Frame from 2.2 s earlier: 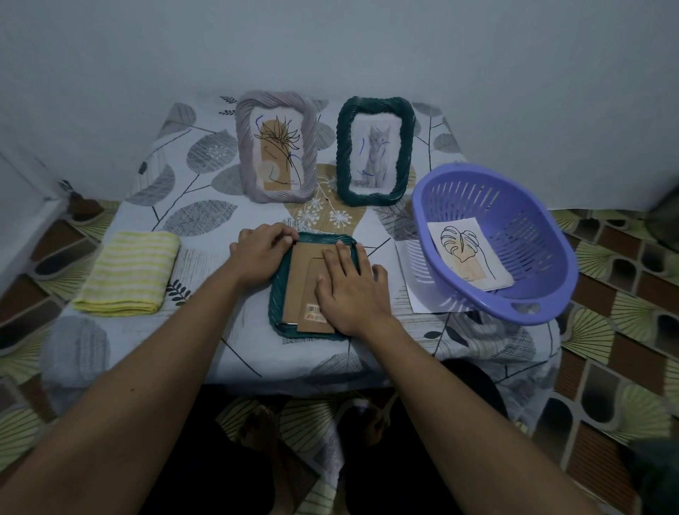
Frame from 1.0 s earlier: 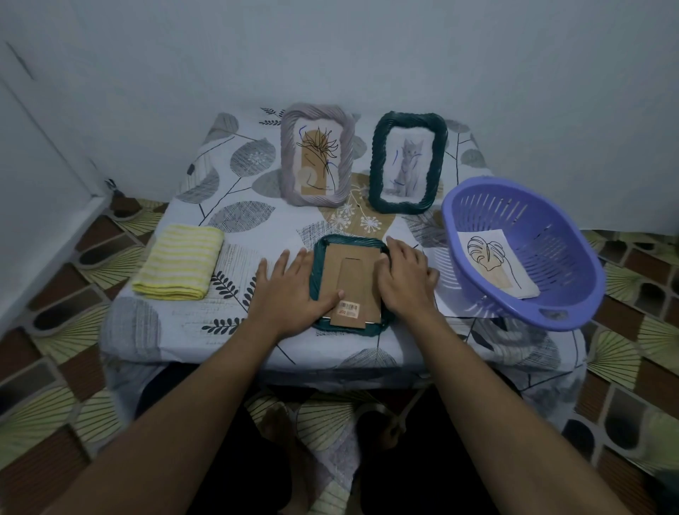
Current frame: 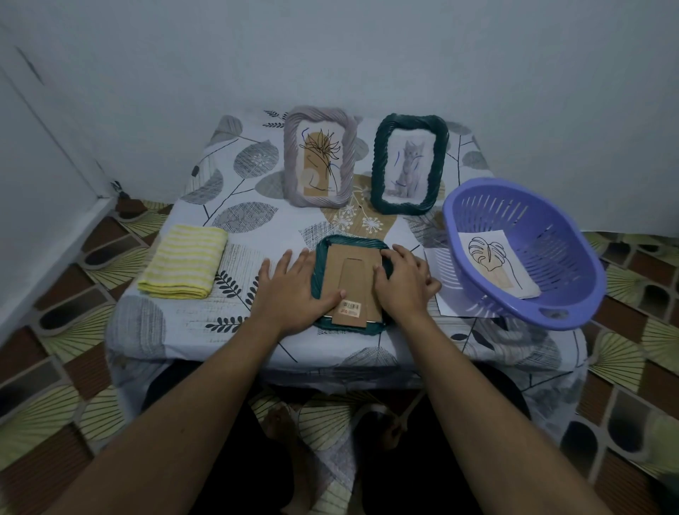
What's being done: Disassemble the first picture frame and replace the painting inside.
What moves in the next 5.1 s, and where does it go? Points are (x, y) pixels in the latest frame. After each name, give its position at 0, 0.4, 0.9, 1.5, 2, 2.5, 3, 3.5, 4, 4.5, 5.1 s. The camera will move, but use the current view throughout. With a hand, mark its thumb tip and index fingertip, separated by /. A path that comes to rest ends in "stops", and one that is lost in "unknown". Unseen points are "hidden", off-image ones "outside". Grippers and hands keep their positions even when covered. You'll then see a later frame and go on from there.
left hand: (343, 288)/(315, 246) (343, 288)/(315, 248) (333, 283)/(319, 246) (329, 318)/(335, 300) (326, 316)/(333, 306) (326, 310)/(327, 309) (329, 285)/(332, 281) (346, 287)/(314, 250) stops
right hand: (378, 262)/(384, 249) (376, 269)/(383, 244) (360, 272)/(369, 252) (360, 273)/(369, 253) (360, 273)/(370, 254) (361, 274)/(369, 253) (360, 273)/(368, 253) (361, 272)/(369, 253) (377, 282)/(372, 265) (376, 316)/(390, 318) (381, 313)/(387, 314)

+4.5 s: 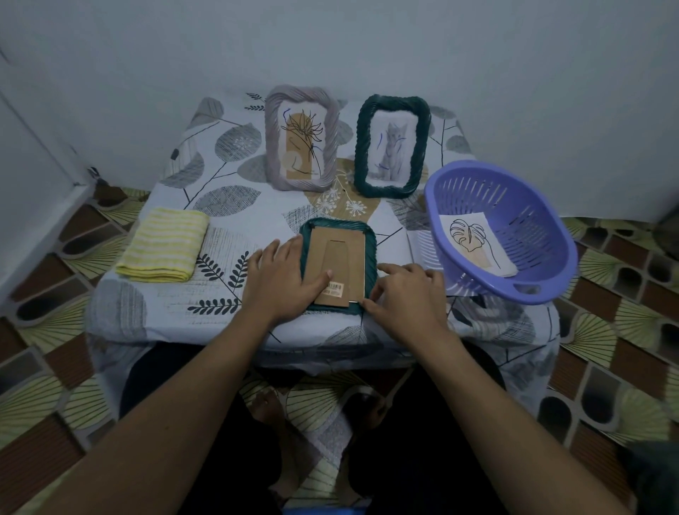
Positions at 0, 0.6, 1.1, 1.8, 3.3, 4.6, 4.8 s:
green picture frame with rose drawing: (336, 265) (336, 266) (336, 266) (335, 265) (341, 259) (306, 264) (307, 264)
left hand: (328, 268)/(298, 234) (328, 267)/(297, 234) (328, 267)/(297, 234) (331, 269)/(297, 242) (311, 254)/(315, 246) (278, 255)/(272, 246) (278, 252)/(272, 248)
right hand: (359, 296)/(372, 298) (364, 293)/(369, 294) (362, 296)/(358, 293) (349, 277)/(346, 256) (363, 222)/(350, 219) (342, 248)/(350, 247) (344, 251)/(349, 247)

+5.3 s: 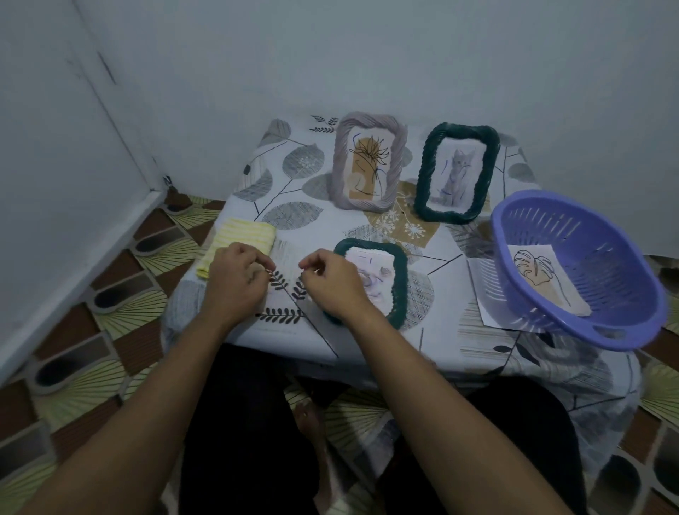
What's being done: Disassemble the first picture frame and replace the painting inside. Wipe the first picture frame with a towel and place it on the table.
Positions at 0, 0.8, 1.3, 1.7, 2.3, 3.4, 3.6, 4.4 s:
green picture frame with rose drawing: (370, 281) (370, 281) (370, 281) (370, 281) (364, 285) (393, 263) (398, 255) (402, 243)
yellow striped towel: (238, 240) (242, 245) (279, 276) (288, 288) (272, 282) (309, 282) (286, 287) (325, 276)
left hand: (260, 269)/(271, 270) (258, 248)/(245, 241) (255, 256)/(243, 204) (306, 248)/(301, 211) (229, 226)/(226, 226) (280, 206)/(272, 196) (336, 205)/(341, 209) (407, 305)/(415, 261)
right hand: (307, 274)/(299, 269) (263, 256)/(262, 259) (319, 220)/(311, 229) (310, 202)/(302, 216) (384, 264)/(382, 256) (424, 258)/(427, 242) (426, 242)/(428, 234) (434, 230)/(420, 217)

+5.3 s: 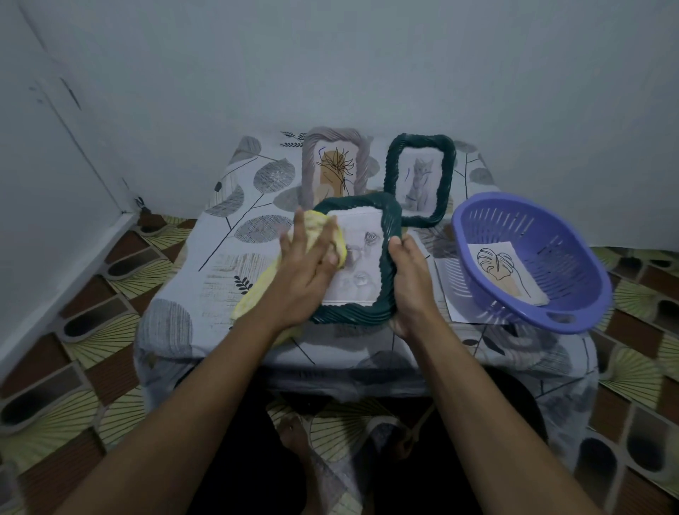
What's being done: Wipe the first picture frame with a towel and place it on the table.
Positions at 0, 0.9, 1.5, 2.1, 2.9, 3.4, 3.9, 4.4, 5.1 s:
green picture frame with rose drawing: (355, 258) (346, 263) (362, 253) (332, 279) (356, 261) (349, 263) (343, 263) (335, 262) (333, 268)
yellow striped towel: (284, 271) (300, 286) (309, 296) (294, 284) (306, 267) (302, 264) (278, 271) (298, 245) (299, 325)
left hand: (334, 249)/(332, 211) (327, 240)/(330, 207) (354, 296)/(344, 251) (303, 234)/(312, 204) (363, 288)/(368, 247) (357, 288)/(357, 245) (330, 247)/(312, 216) (318, 235)/(307, 201) (285, 243)/(303, 267)
right hand: (386, 241)/(373, 232) (376, 244)/(363, 235) (395, 236)/(384, 231) (364, 260)/(355, 257) (385, 246)/(374, 239) (377, 244)/(366, 247) (373, 244)/(364, 242) (365, 242)/(355, 239) (368, 250)/(359, 248)

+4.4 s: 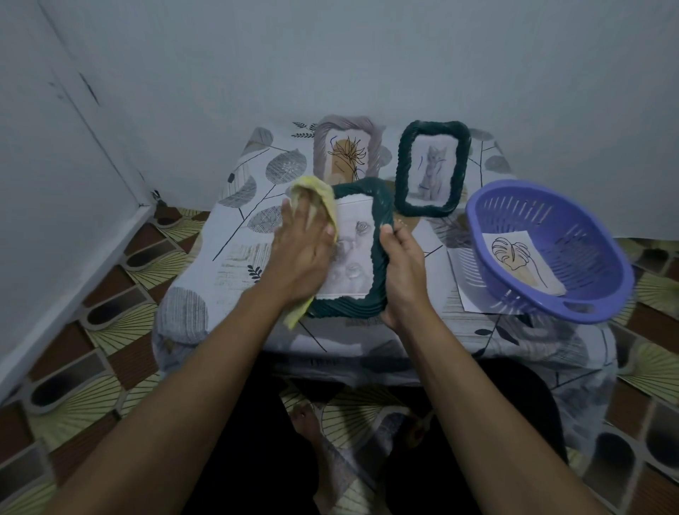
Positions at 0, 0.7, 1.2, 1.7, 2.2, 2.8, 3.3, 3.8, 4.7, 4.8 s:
green picture frame with rose drawing: (347, 248) (345, 255) (338, 275) (344, 264) (347, 281) (352, 237) (344, 255) (353, 254) (342, 246) (341, 248)
yellow striped towel: (310, 234) (312, 313) (300, 291) (309, 269) (280, 306) (321, 317) (287, 314) (291, 257) (266, 227) (256, 234)
left hand: (330, 223)/(319, 189) (298, 231)/(315, 256) (296, 219)/(291, 217) (335, 257)/(321, 237) (295, 211)/(286, 253) (325, 235)/(295, 205) (304, 210)/(274, 175) (335, 271)/(324, 229) (342, 249)/(360, 204) (324, 226)/(319, 179)
right hand: (378, 230)/(367, 227) (380, 238)/(371, 236) (372, 251)/(360, 245) (376, 244)/(364, 239) (375, 231)/(356, 243) (402, 216)/(384, 213) (391, 226)/(370, 227) (398, 231)/(380, 228) (394, 219)/(368, 219) (392, 221)/(367, 220)

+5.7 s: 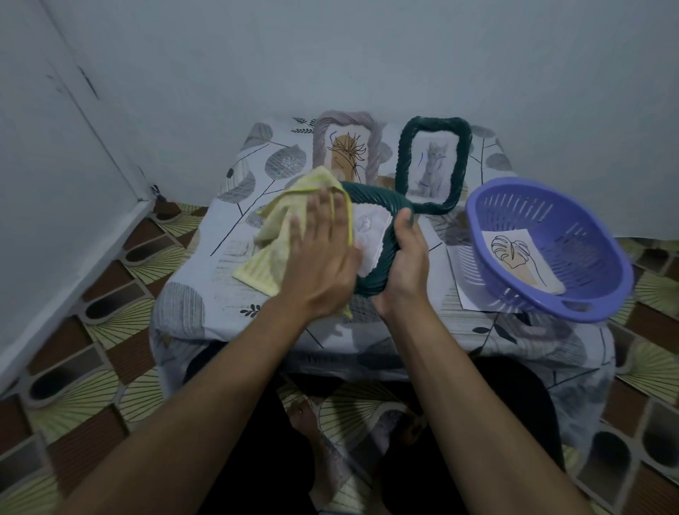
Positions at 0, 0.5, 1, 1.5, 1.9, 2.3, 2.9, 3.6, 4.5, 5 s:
green picture frame with rose drawing: (350, 236) (350, 247) (355, 271) (358, 243) (343, 266) (351, 259) (364, 252) (358, 297) (352, 241) (342, 252)
yellow striped towel: (292, 234) (288, 228) (280, 295) (307, 304) (318, 287) (295, 289) (305, 275) (296, 297) (305, 273) (290, 268)
left hand: (354, 239)/(336, 193) (318, 243)/(327, 205) (315, 228)/(296, 255) (302, 221)/(307, 245) (323, 221)/(305, 198) (344, 259)/(313, 216) (357, 294)/(349, 247) (305, 228)/(294, 261) (377, 280)/(361, 232) (325, 225)/(281, 206)
right hand: (398, 214)/(377, 209) (398, 217)/(372, 218) (400, 220)/(375, 225) (403, 214)/(382, 211) (385, 224)/(362, 227) (387, 221)/(361, 229) (404, 212)/(377, 221) (375, 230)/(363, 251) (411, 219)/(386, 221) (399, 222)/(374, 227)

